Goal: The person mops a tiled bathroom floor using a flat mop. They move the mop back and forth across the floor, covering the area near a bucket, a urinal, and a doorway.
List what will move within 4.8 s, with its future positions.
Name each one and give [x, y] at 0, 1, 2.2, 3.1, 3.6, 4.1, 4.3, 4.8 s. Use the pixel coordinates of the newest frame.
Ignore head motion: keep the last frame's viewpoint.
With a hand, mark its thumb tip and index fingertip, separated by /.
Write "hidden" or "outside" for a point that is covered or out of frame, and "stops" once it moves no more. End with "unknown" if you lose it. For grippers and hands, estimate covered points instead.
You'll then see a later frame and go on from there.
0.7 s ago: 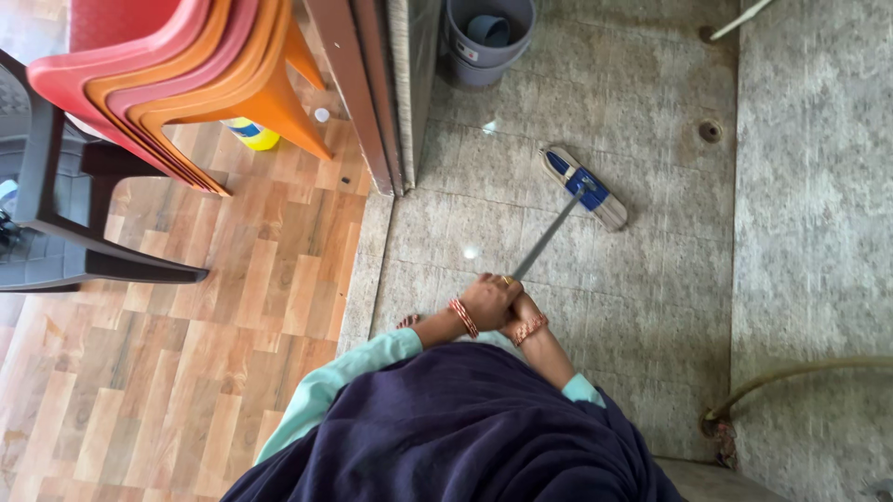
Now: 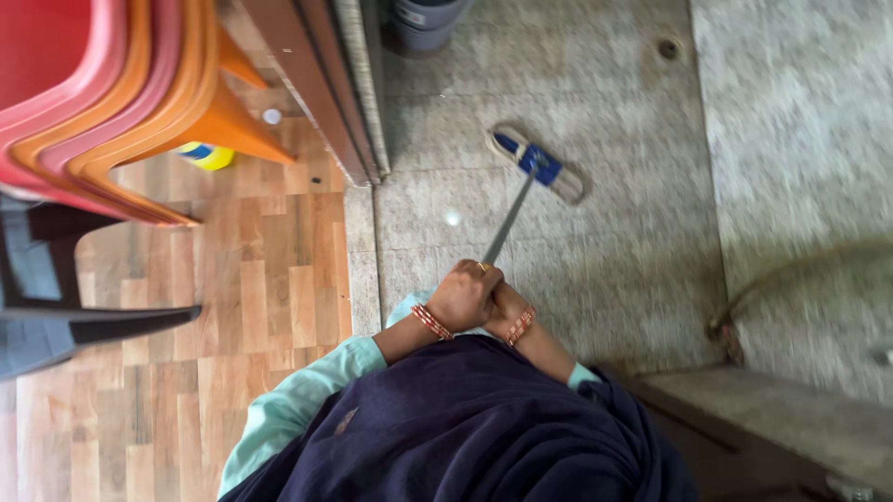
flat mop with blue head and grey handle: [518, 204] [537, 185] [531, 217] [510, 215] [504, 221] [500, 219] [510, 213] [499, 223]
left hand: [489, 296]/[492, 284] [476, 285]/[485, 275] [458, 294]/[466, 280] [431, 281]/[445, 271] [412, 285]/[431, 266] [415, 275]/[436, 252] [428, 264]/[434, 245] [403, 271]/[407, 252]
right hand: [484, 273]/[470, 275] [456, 267]/[445, 269] [442, 268]/[428, 270] [410, 265]/[401, 256] [384, 264]/[376, 259] [384, 267]/[372, 261] [407, 253]/[397, 249] [390, 261]/[376, 274]

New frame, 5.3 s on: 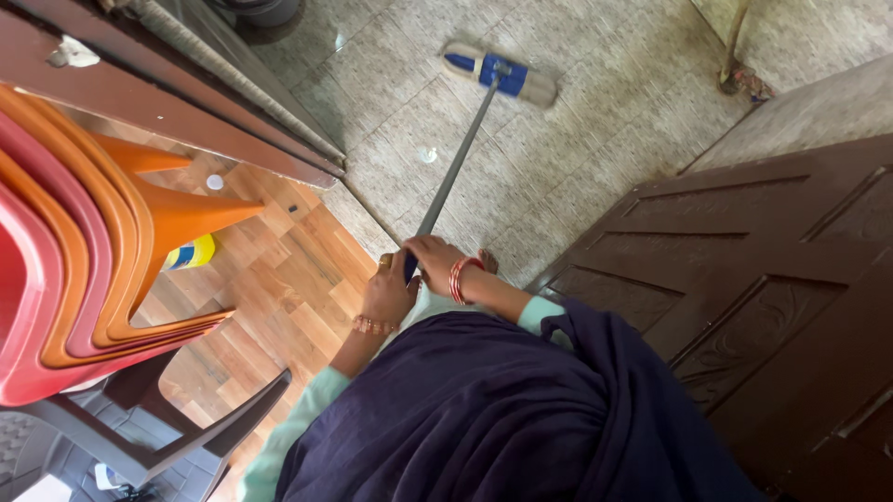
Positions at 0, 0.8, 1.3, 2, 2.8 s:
flat mop with blue head and grey handle: [466, 144] [442, 178] [483, 104] [469, 138] [469, 108]
left hand: [418, 275]/[404, 251] [359, 319]/[346, 286] [421, 245]/[414, 216] [378, 288]/[370, 246] [383, 234]/[380, 194]
right hand: [428, 272]/[405, 245] [363, 299]/[358, 284] [429, 224]/[416, 210] [384, 264]/[381, 254] [397, 213]/[391, 199]

